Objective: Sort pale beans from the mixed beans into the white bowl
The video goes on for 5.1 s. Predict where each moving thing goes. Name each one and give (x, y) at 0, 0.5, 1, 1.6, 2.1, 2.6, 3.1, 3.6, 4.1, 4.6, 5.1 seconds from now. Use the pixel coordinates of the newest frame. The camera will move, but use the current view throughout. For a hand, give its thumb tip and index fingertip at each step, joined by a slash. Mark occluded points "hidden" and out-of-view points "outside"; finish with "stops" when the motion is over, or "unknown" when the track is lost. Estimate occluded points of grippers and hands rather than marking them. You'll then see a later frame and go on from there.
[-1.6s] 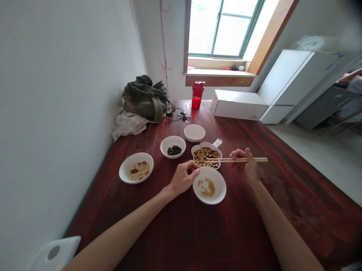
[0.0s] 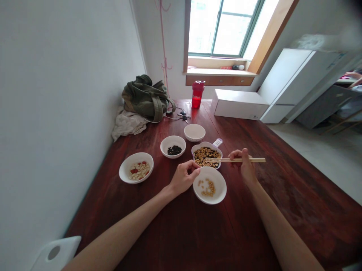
pair of wooden chopsticks: (235, 160) (235, 162) (232, 160) (228, 161) (229, 161) (228, 161) (229, 160) (231, 160) (228, 161) (227, 161) (230, 160)
right hand: (245, 149)/(231, 160) (251, 148)/(237, 162) (242, 149)/(229, 160) (235, 151)/(225, 161) (236, 151)/(225, 160) (235, 151)/(224, 161) (238, 150)/(226, 160) (240, 150)/(227, 159) (236, 152)/(224, 160) (233, 152)/(222, 160) (239, 151)/(226, 159)

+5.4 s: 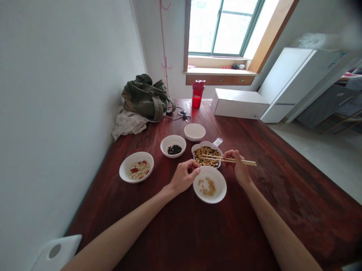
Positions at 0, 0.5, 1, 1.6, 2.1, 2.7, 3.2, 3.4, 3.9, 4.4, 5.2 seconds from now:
pair of wooden chopsticks: (229, 160) (228, 160) (228, 161) (227, 161) (227, 161) (233, 162) (233, 162) (236, 157) (229, 160) stops
right hand: (236, 151)/(225, 160) (233, 152)/(223, 160) (234, 151)/(223, 159) (231, 152)/(223, 160) (232, 152)/(223, 159) (244, 148)/(236, 162) (247, 148)/(237, 162) (250, 147)/(235, 157) (236, 150)/(225, 159) stops

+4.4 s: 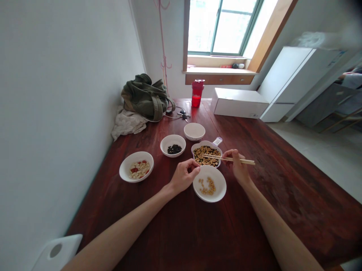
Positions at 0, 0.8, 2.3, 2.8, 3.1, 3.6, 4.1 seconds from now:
right hand: (235, 150)/(224, 159) (237, 150)/(224, 159) (231, 151)/(223, 158) (245, 147)/(236, 161) (245, 147)/(234, 160) (241, 150)/(228, 157) (234, 151)/(226, 157)

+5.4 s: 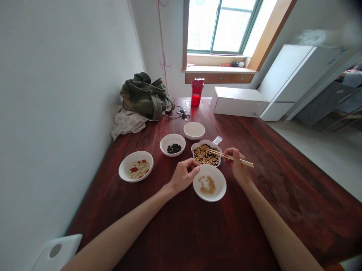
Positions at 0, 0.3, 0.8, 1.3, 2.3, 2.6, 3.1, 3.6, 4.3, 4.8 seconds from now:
right hand: (236, 150)/(225, 157) (236, 149)/(225, 156) (231, 151)/(223, 157) (228, 152)/(222, 157) (231, 151)/(223, 158) (229, 151)/(223, 159) (228, 151)/(222, 158) (230, 151)/(223, 157) (243, 147)/(238, 161) (244, 146)/(232, 156)

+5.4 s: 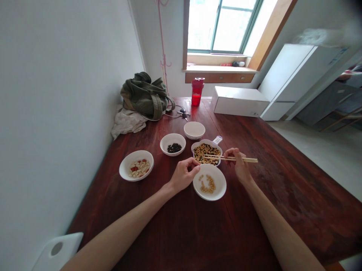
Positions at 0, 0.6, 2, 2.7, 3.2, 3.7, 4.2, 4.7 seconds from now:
right hand: (236, 149)/(226, 159) (235, 150)/(225, 158) (242, 146)/(231, 155) (235, 149)/(226, 158) (236, 149)/(226, 160) (245, 145)/(234, 156) (248, 144)/(235, 156) (235, 149)/(224, 158)

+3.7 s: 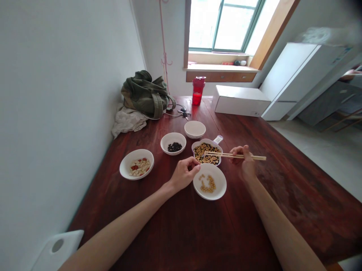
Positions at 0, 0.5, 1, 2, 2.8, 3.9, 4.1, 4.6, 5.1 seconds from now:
pair of wooden chopsticks: (235, 156) (235, 155) (230, 157) (229, 159) (232, 157) (228, 157) (228, 157) (229, 157) (231, 157)
right hand: (245, 145)/(235, 156) (249, 144)/(236, 156) (235, 149)/(225, 157) (233, 151)/(224, 160) (241, 148)/(227, 156) (237, 148)/(225, 156) (230, 149)/(223, 157) (233, 148)/(224, 156) (236, 148)/(227, 156)

